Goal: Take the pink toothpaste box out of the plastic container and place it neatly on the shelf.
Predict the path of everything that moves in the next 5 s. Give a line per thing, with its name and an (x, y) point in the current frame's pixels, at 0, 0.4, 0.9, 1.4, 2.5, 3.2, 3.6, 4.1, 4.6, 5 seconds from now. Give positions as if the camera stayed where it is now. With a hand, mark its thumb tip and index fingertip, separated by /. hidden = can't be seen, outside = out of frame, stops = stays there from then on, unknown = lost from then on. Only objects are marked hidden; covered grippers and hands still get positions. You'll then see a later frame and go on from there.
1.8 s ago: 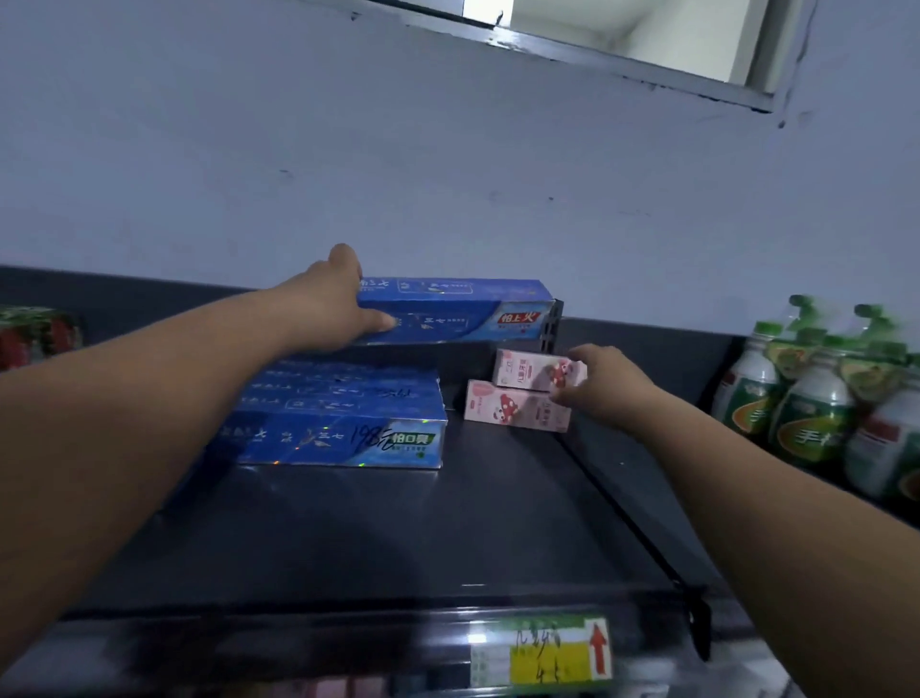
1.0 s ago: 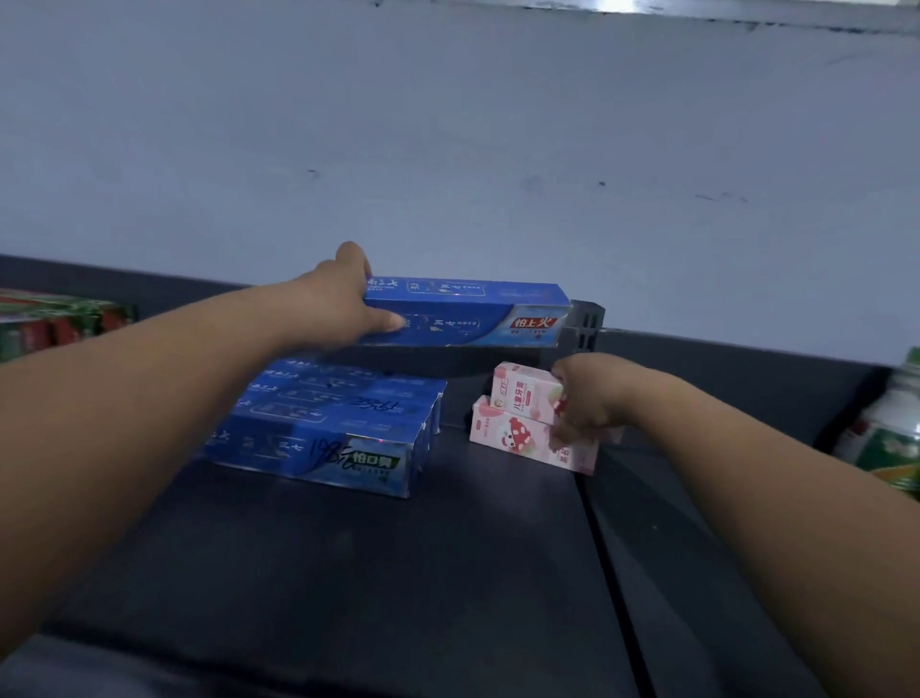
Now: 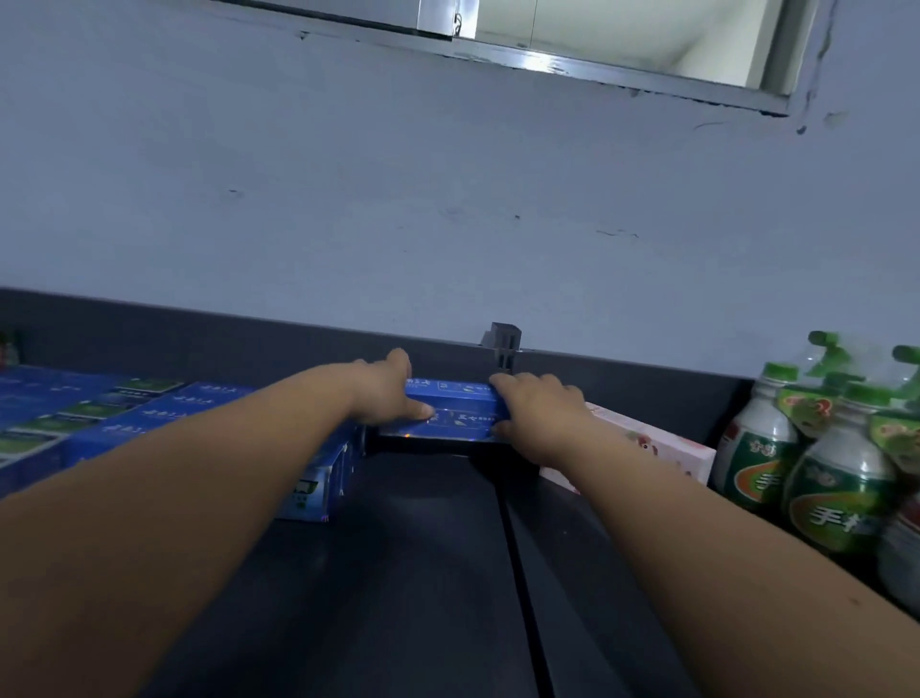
blue toothpaste box: (448, 410) (435, 413) (453, 419) (457, 440) (514, 452) stops
pink toothpaste box: (650, 439) (650, 439) (650, 439) (650, 439) (651, 448) (627, 440) (634, 463) (632, 446) (632, 458) (637, 449)
pink toothpaste box: (558, 479) (558, 479) (558, 479) (558, 479) (665, 502) (619, 497) (606, 508) (629, 511) (636, 515) (638, 498)
left hand: (431, 408)/(400, 376) (412, 406)/(389, 371) (404, 413)/(390, 388) (393, 419)/(391, 381) (523, 448)/(500, 413) (539, 450)/(528, 396) (519, 476)/(518, 471) (548, 484)/(552, 479) (557, 483)/(563, 458) (555, 470)/(553, 440)
right hand: (489, 424)/(491, 380) (471, 418)/(475, 394) (550, 427)/(546, 382) (589, 450)/(568, 400) (652, 494)/(650, 455) (639, 505)/(620, 454) (645, 503)/(627, 462) (643, 455)/(624, 432) (672, 488)/(639, 424) (672, 502)/(667, 462)

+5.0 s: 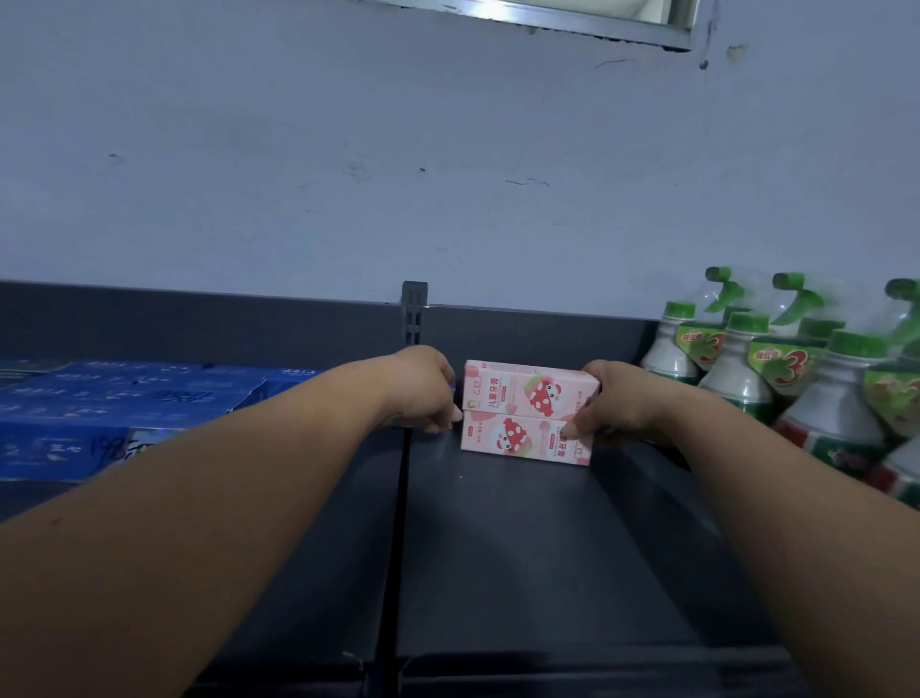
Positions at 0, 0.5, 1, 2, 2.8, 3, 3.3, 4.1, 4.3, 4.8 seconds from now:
pink toothpaste box: (529, 391) (513, 375) (503, 379) stops
pink toothpaste box: (525, 438) (509, 417) stops
left hand: (452, 419)/(457, 392) (418, 405)/(421, 384) (456, 408)/(446, 389) outside outside outside outside outside outside outside
right hand: (571, 441)/(569, 404) (542, 419)/(557, 386) (552, 384)/(589, 334) outside outside outside outside outside outside outside

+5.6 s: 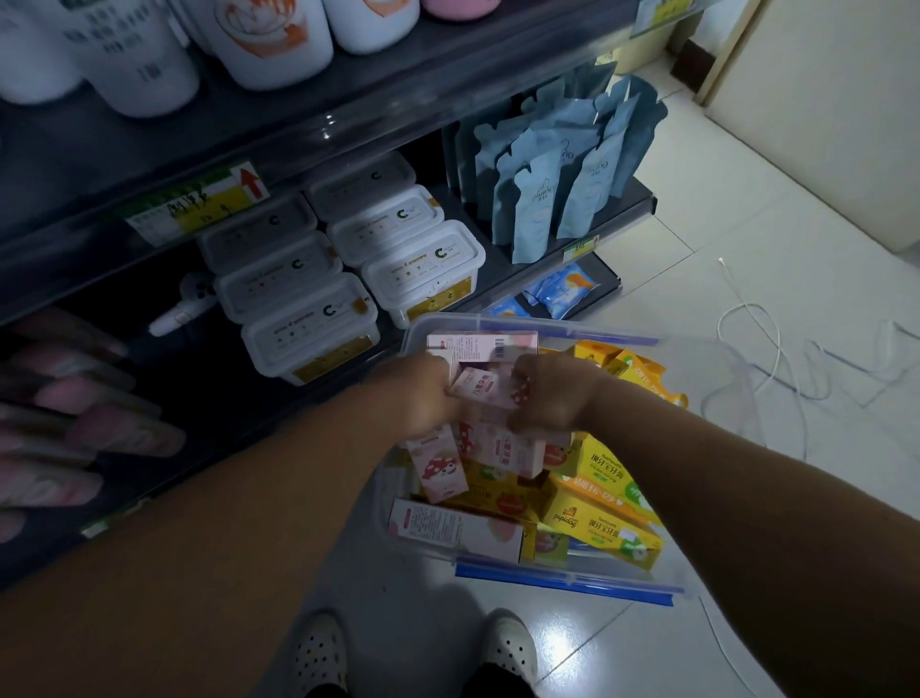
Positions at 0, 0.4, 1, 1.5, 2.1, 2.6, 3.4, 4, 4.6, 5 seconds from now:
pink toothpaste box: (437, 461) (420, 458) (408, 458) (355, 305) hidden hidden hidden hidden hidden hidden
pink toothpaste box: (489, 389) (479, 373) (453, 332) (401, 249) hidden hidden hidden hidden hidden hidden
pink toothpaste box: (503, 448) (489, 445) (494, 447) (512, 229) hidden hidden hidden hidden hidden hidden
left hand: (482, 408)/(457, 408) (444, 386)/(423, 399) (431, 378)/(401, 403) (389, 99)/(334, 174) unknown
right hand: (504, 419)/(511, 392) (485, 476)/(501, 428) (475, 468)/(476, 444) (499, 289)/(469, 292) unknown

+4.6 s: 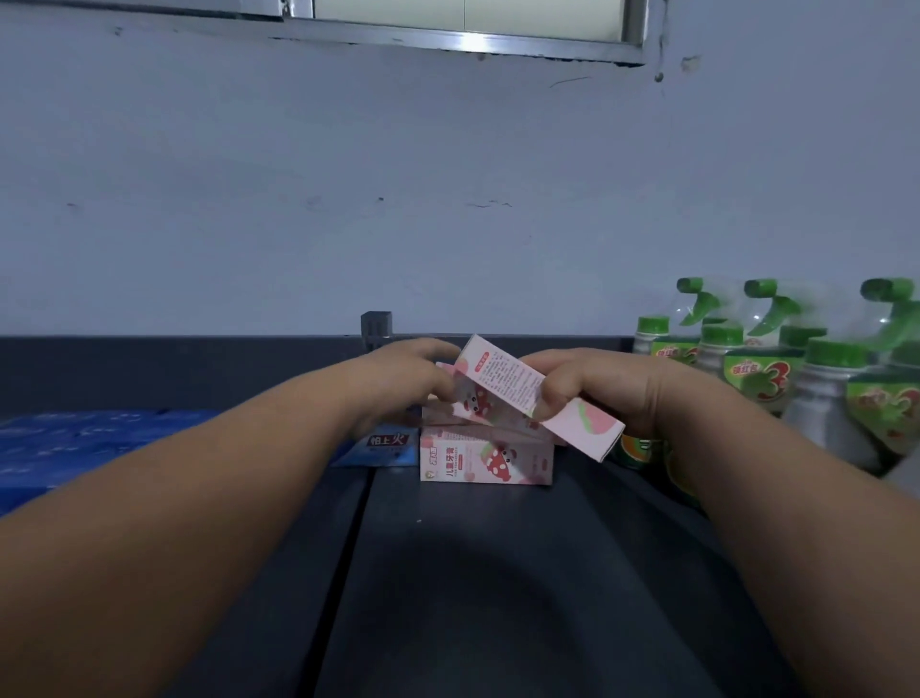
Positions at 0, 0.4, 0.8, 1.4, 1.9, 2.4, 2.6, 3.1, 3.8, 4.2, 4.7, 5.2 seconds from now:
pink toothpaste box: (539, 397) (537, 398) (542, 385) (489, 478) (490, 472) (479, 473) (492, 483) stops
left hand: (451, 401)/(472, 361) (449, 399)/(454, 378) (451, 414)/(422, 379) (409, 455)/(419, 453) (416, 461)/(440, 475) (410, 459)/(433, 470) (399, 453)/(412, 458) (449, 615)/(452, 494) unknown
right hand: (543, 418)/(493, 405) (544, 423)/(491, 401) (544, 415)/(510, 364) (500, 517)/(490, 429) (494, 502)/(518, 468) (522, 490)/(535, 465) (542, 446)/(550, 429) (563, 624)/(604, 536) unknown

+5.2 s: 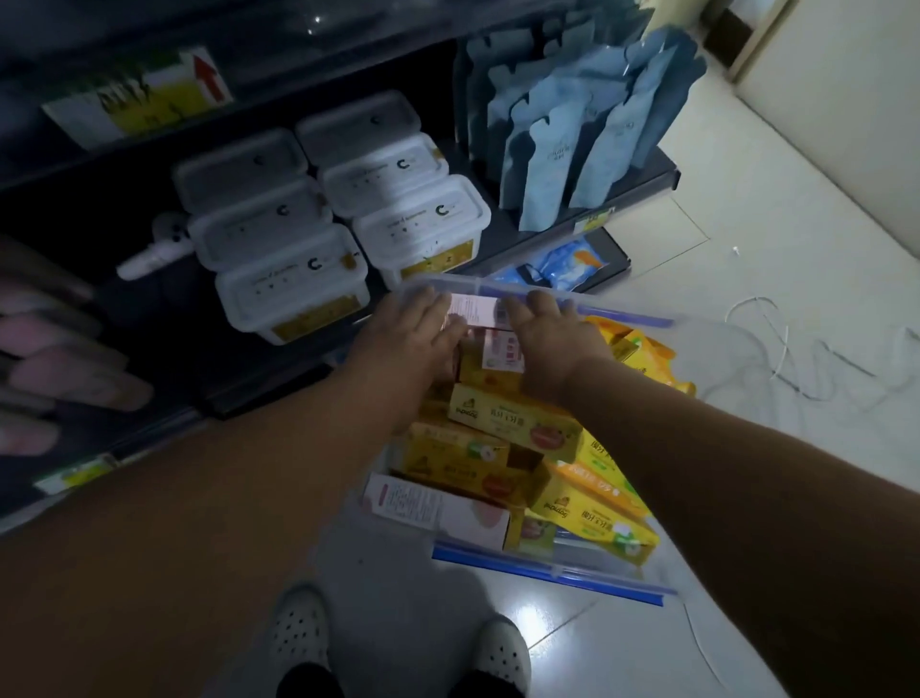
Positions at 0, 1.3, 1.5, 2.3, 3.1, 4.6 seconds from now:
pink toothpaste box: (476, 309) (483, 266) (485, 182) hidden hidden hidden
pink toothpaste box: (503, 350) (509, 324) (522, 263) hidden hidden hidden
pair of pink toothpaste boxes: hidden (436, 345) (438, 303) hidden hidden hidden
left hand: (424, 394)/(464, 305) (434, 354)/(461, 299) (390, 293)/(465, 223) unknown
right hand: (520, 378)/(508, 295) (512, 351)/(538, 260) (509, 316)/(552, 192) unknown

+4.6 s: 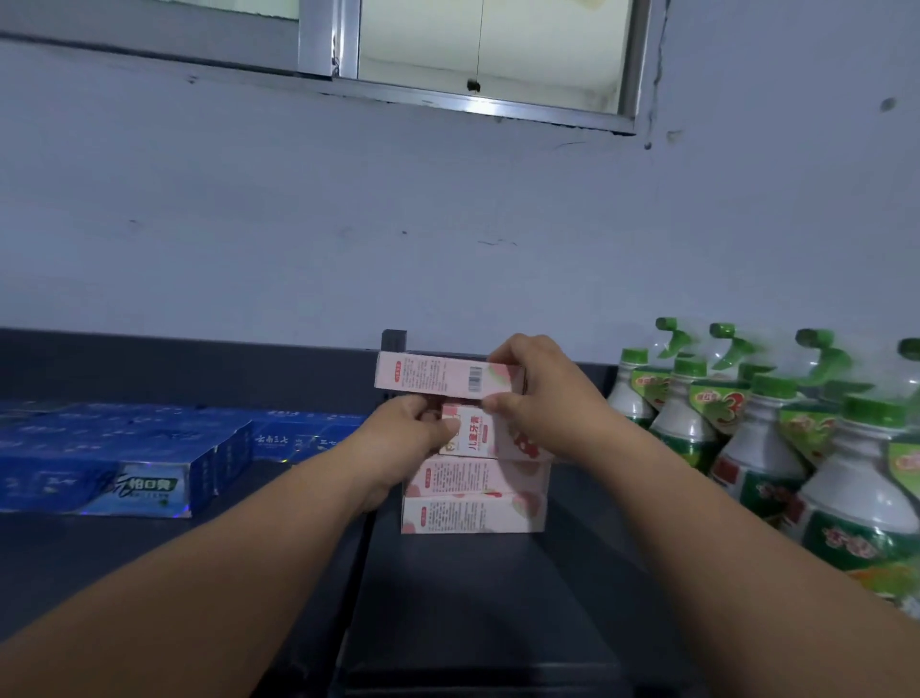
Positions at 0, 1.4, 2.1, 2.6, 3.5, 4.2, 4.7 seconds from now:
pink toothpaste box: (448, 376) (494, 392) (495, 378) (496, 426) (493, 428) (493, 428) (490, 420)
left hand: (455, 423)/(464, 415) (421, 424)/(438, 393) (436, 498)/(433, 493) (430, 476)/(434, 469) (422, 486)/(443, 477) (427, 470)/(453, 464) (427, 487)/(434, 486)
right hand: (483, 392)/(487, 359) (530, 409)/(530, 372) (538, 369)/(537, 360) (540, 407)/(545, 402) (523, 502)/(528, 462) (528, 512)/(521, 474) (526, 490)/(526, 476)

